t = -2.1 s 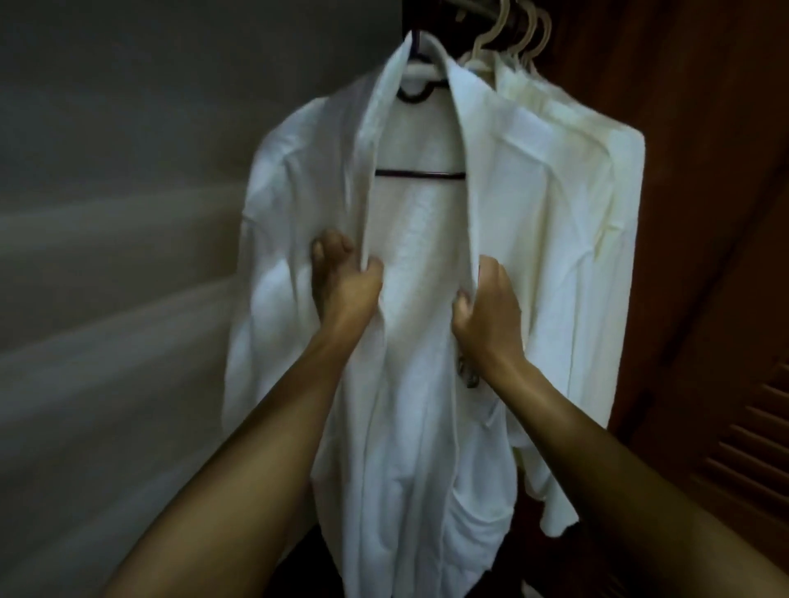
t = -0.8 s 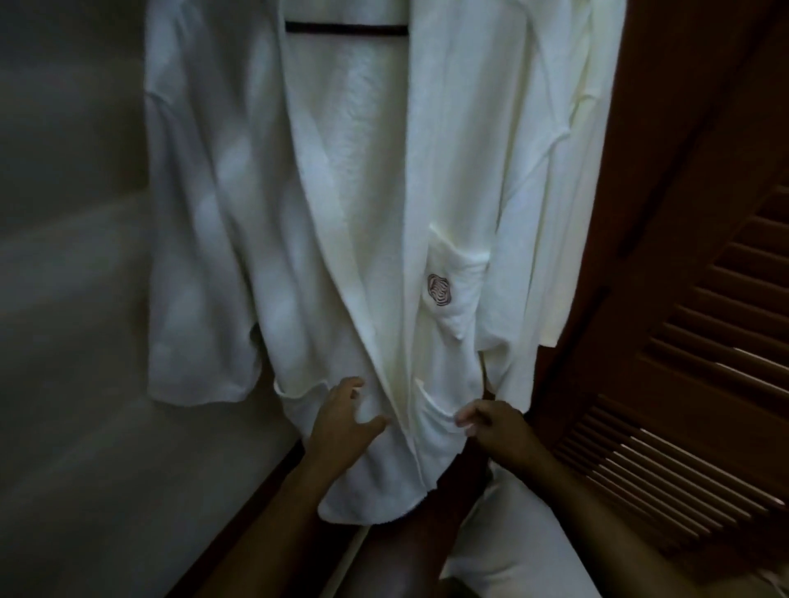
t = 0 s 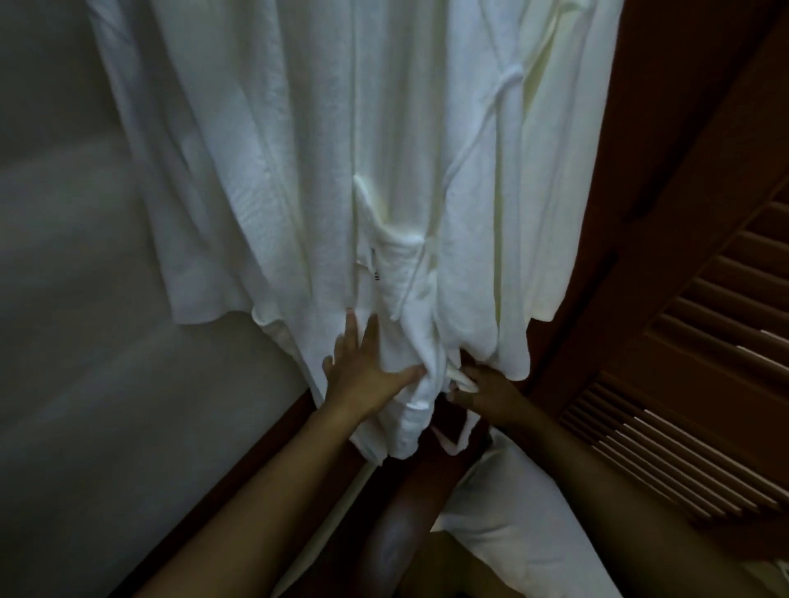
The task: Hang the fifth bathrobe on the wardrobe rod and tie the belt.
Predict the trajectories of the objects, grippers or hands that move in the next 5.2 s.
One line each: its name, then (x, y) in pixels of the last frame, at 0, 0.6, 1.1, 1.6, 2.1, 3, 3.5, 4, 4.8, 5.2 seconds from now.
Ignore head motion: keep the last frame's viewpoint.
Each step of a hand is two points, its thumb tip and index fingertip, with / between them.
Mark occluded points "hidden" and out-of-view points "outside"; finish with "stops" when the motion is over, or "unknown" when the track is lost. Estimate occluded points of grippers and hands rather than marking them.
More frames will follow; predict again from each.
white bathrobe on a black hanger: (345, 203) (354, 208) (336, 220) (327, 229) (338, 221) (338, 225) (352, 217) (347, 227) (327, 233) (333, 241)
left hand: (425, 365)/(375, 309) (392, 362)/(390, 372) (464, 448)/(447, 417) (354, 447)/(347, 430) (278, 453)/(292, 455) (268, 348)/(270, 343) (298, 364)/(305, 355) (302, 402)/(303, 408) (285, 512)/(278, 521) (336, 506)/(339, 488)
right hand: (445, 397)/(451, 392) (482, 391)/(487, 376) (440, 390)/(430, 374) (403, 347)/(406, 361) (452, 339)/(451, 339) (374, 361)/(351, 346) (411, 355)/(404, 351) (426, 367)/(418, 354) (417, 435)/(391, 426) (401, 466)/(405, 455)

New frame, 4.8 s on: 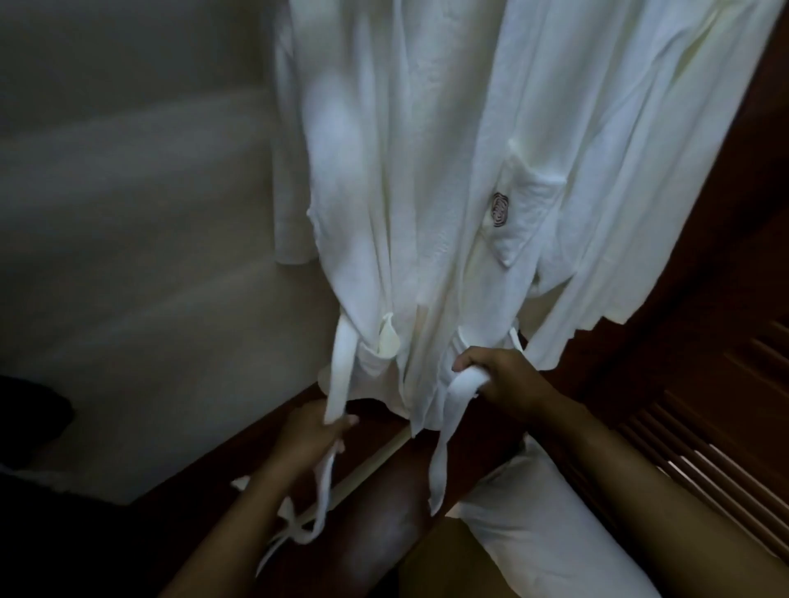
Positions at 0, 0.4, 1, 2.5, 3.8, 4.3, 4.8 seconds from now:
white bathrobe on a black hanger: (438, 191) (448, 194) (459, 189) (444, 187) (446, 191) (448, 189) (442, 188)
left hand: (352, 420)/(344, 427) (401, 420)/(405, 408) (421, 381)/(420, 382) (400, 371)/(399, 378) (416, 362)/(420, 365) (412, 350)/(414, 335) (405, 358)/(403, 350)
right hand: (478, 387)/(458, 371) (461, 405)/(467, 397) (483, 389)/(483, 371) (453, 367)/(444, 377) (428, 351)/(419, 349) (461, 322)/(481, 313) (419, 291)/(419, 296)

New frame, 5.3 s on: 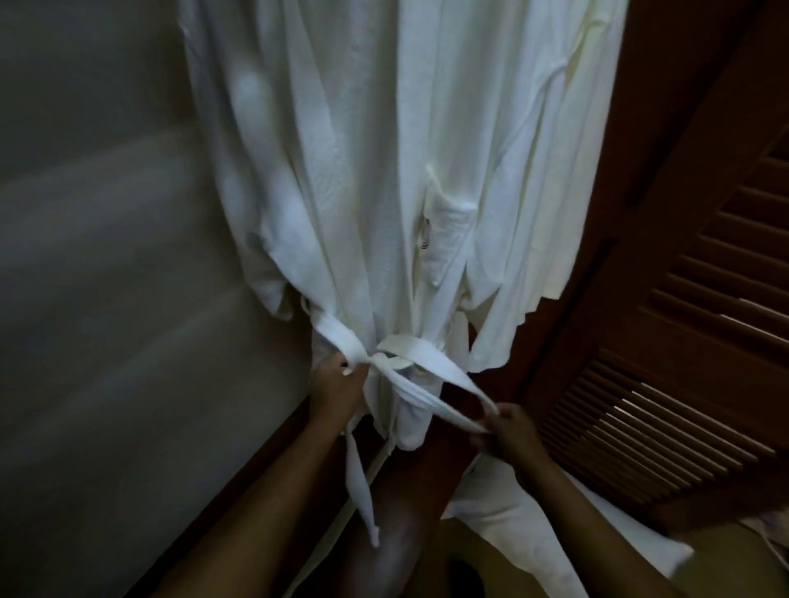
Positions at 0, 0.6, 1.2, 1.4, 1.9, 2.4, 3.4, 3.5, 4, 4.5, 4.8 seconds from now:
white bathrobe on a black hanger: (382, 210) (376, 208) (380, 211) (379, 211) (380, 212) (378, 215) (379, 207) (377, 210) (376, 209) (367, 187) (372, 186)
left hand: (363, 365)/(362, 373) (375, 379)/(371, 371) (386, 371)/(384, 365) (383, 369)/(377, 367) (367, 373)/(364, 366) (358, 408)/(357, 398) (337, 364)/(344, 356) (318, 344)/(323, 350) (287, 306)/(287, 316) (326, 238)/(311, 240) (337, 193)/(320, 190)
right hand: (483, 414)/(481, 421) (414, 363)/(413, 342) (424, 384)/(419, 375) (408, 386)/(415, 401) (450, 428)/(463, 442) (385, 386)/(388, 373) (396, 361)/(404, 361) (400, 363)/(405, 366) (457, 376)/(459, 373) (389, 263)/(399, 245) (395, 209)/(419, 200)

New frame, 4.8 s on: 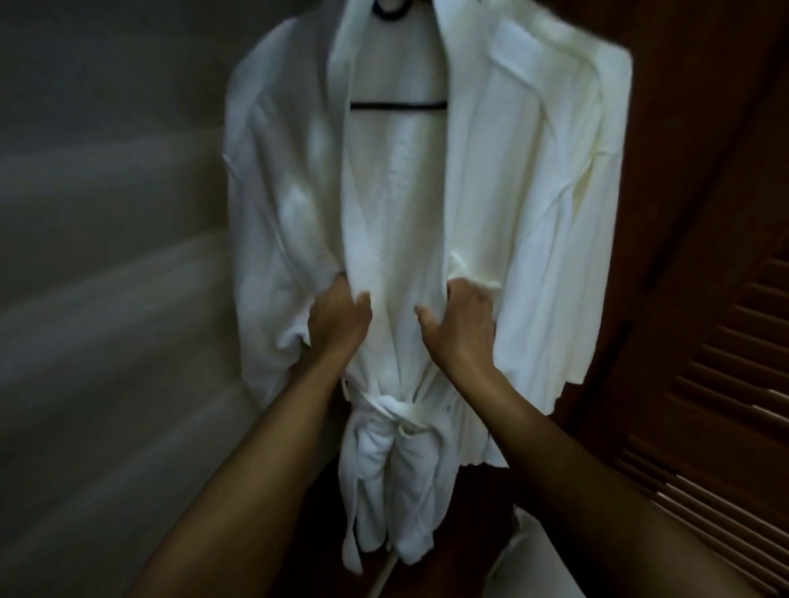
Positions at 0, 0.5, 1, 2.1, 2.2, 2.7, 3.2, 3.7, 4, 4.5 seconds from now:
white bathrobe on a black hanger: (401, 284) (401, 288) (400, 291) (400, 291) (402, 287) (402, 284) (399, 289) (401, 287) (400, 288) (427, 281)
left hand: (367, 290)/(350, 285) (382, 356)/(376, 347) (395, 425)/(394, 411) (323, 374)/(320, 377) (322, 378)/(317, 375) (344, 339)/(339, 330) (318, 363)/(308, 364) (302, 98)/(272, 72) (339, 31)/outside (380, 106)/(369, 71)
right hand: (423, 306)/(445, 297) (422, 353)/(415, 339) (437, 430)/(417, 404) (470, 425)/(475, 430) (474, 426)/(480, 428) (425, 365)/(446, 363) (462, 400)/(468, 403) (507, 87)/(516, 57) (473, 27)/outside (500, 23)/outside

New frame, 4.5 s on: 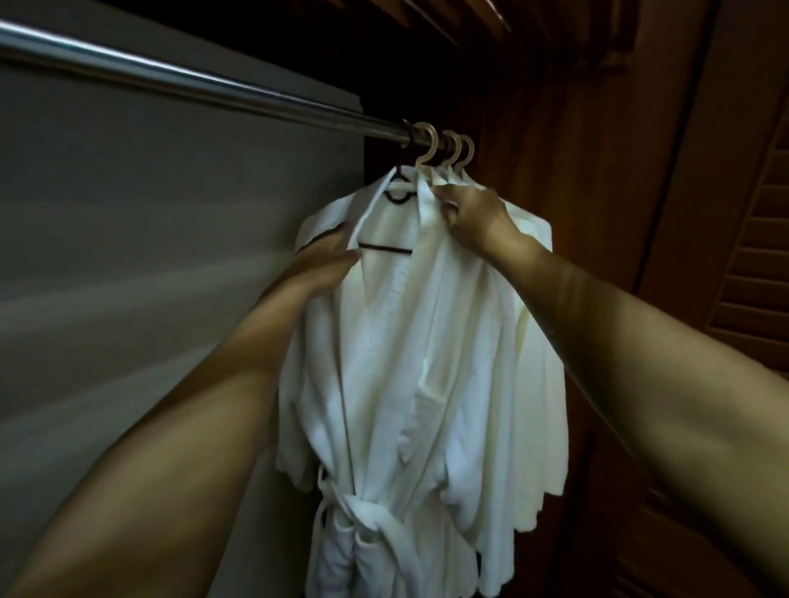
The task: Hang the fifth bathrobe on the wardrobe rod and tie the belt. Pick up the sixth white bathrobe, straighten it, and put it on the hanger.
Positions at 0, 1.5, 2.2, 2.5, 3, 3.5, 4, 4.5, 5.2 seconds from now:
white bathrobe on a black hanger: (394, 395) (521, 533) hidden hidden hidden hidden hidden hidden hidden
left hand: (359, 254)/(352, 227) outside unknown
right hand: (446, 204)/(431, 186) outside unknown

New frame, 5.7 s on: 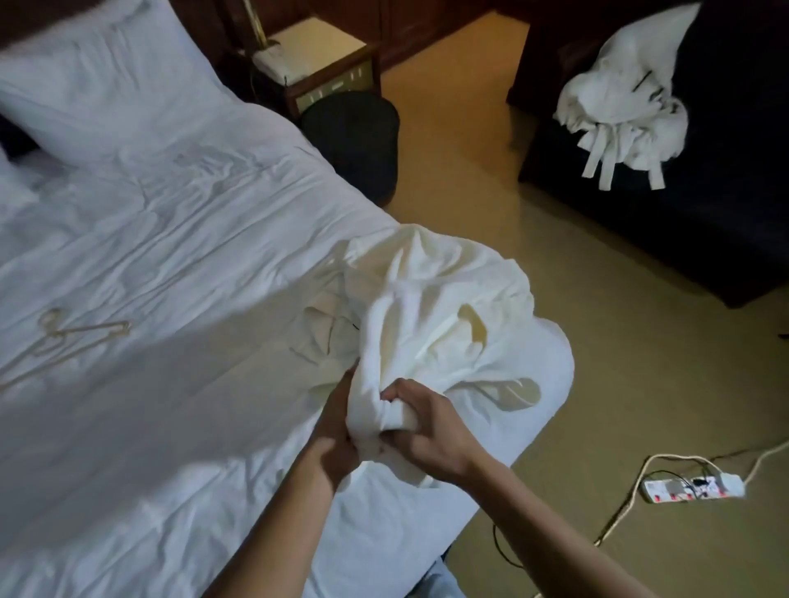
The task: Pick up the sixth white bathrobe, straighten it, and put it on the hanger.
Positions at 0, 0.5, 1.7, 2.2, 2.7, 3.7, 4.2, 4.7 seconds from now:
cream-white bathrobe: (425, 327) (288, 441) (278, 456) (260, 461) (219, 497) outside outside outside
left hand: (385, 372)/(396, 400) outside/(109, 550) outside (180, 583)/(169, 560) (91, 573)/(130, 556) outside outside outside
right hand: (388, 437)/(383, 408) (305, 496)/(334, 417) (345, 482)/(381, 465) (245, 476)/(244, 448) outside outside outside outside

